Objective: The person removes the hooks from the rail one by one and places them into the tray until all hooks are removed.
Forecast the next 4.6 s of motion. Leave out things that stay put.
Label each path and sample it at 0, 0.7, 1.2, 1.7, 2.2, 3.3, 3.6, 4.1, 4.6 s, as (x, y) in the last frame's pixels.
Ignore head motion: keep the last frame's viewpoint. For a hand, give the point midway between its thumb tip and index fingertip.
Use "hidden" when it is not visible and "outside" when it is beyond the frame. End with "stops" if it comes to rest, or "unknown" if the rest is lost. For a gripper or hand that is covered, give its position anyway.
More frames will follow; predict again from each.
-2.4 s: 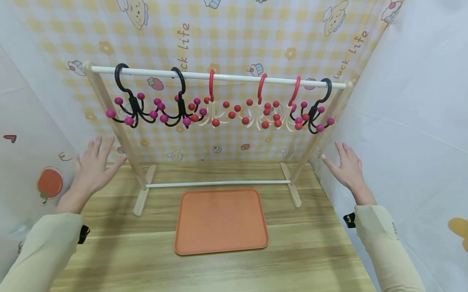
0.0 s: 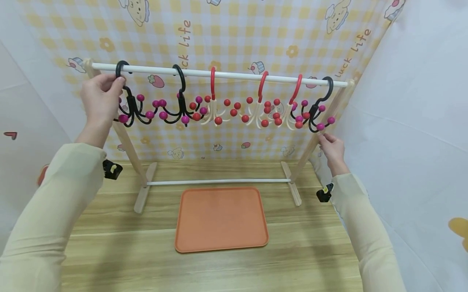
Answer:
black multi-prong hook with magenta balls: (132, 103) (121, 100) (128, 133) (152, 157) (172, 171) (193, 196) stops
left hand: (118, 74) (101, 69) (114, 110) (143, 140) (166, 159) (191, 189) (192, 191) (190, 192) (171, 165)

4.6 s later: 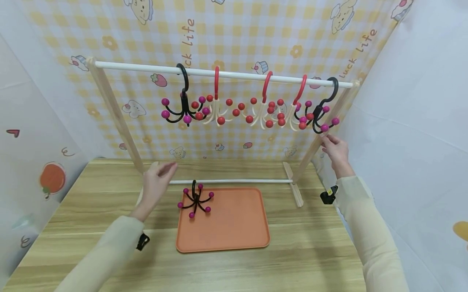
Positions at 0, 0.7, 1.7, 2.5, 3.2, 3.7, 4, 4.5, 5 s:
black multi-prong hook with magenta balls: (184, 102) (184, 102) (186, 103) (186, 103) (176, 97) (169, 110) (173, 127) (188, 149) (203, 165)
left hand: (173, 165) (171, 105) (186, 80) (183, 80) (172, 68) (164, 84) (168, 103) (185, 131) (203, 150)

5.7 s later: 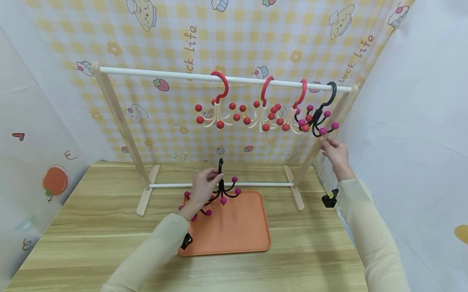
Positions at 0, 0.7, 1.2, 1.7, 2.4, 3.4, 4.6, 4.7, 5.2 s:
black multi-prong hook with magenta balls: (221, 185) (224, 197) (224, 200) stops
left hand: (220, 175) (225, 189) (225, 194) (226, 196) (206, 163) (112, 106) (118, 120) stops
right hand: (322, 137) (322, 137) (322, 137) (322, 137) (322, 138) (320, 138) (319, 146) (317, 151) (288, 152)

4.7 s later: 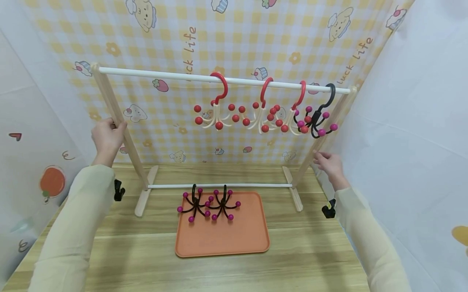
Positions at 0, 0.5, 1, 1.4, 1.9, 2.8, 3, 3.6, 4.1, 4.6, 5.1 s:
red and cream multi-prong hook: (216, 110) (216, 110) (216, 110) (216, 110) (216, 110) (217, 110) (218, 111) (224, 109) (234, 142) (245, 166) (249, 181)
right hand: (315, 152) (287, 153) (260, 132) (252, 104) (232, 94) (219, 92) (221, 91) (228, 88) (238, 121) (248, 147) (252, 166)

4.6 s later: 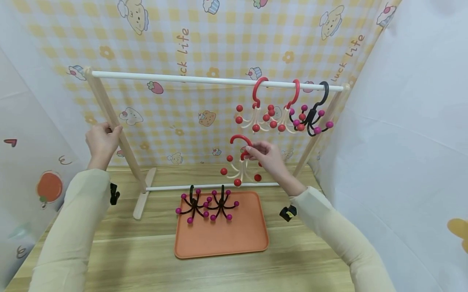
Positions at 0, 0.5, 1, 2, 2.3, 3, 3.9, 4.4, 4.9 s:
red and cream multi-prong hook: (242, 165) (246, 180) (247, 191) (248, 202) stops
right hand: (244, 147) (249, 165) (250, 179) (248, 195) (248, 198) (250, 197) (270, 145) (262, 110) (254, 94)

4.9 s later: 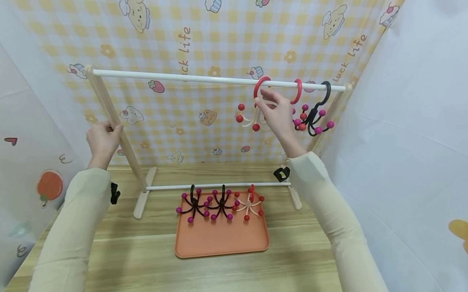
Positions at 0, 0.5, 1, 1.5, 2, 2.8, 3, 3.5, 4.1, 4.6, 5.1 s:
red and cream multi-prong hook: (259, 113) (258, 114) (261, 112) (259, 111) (257, 108) (238, 152) (232, 166) (221, 198) (208, 220) (198, 229) (196, 232)
right hand: (256, 93) (252, 93) (260, 94) (262, 92) (261, 88) (241, 135) (234, 149) (221, 183) (203, 213) (193, 226) (189, 229)

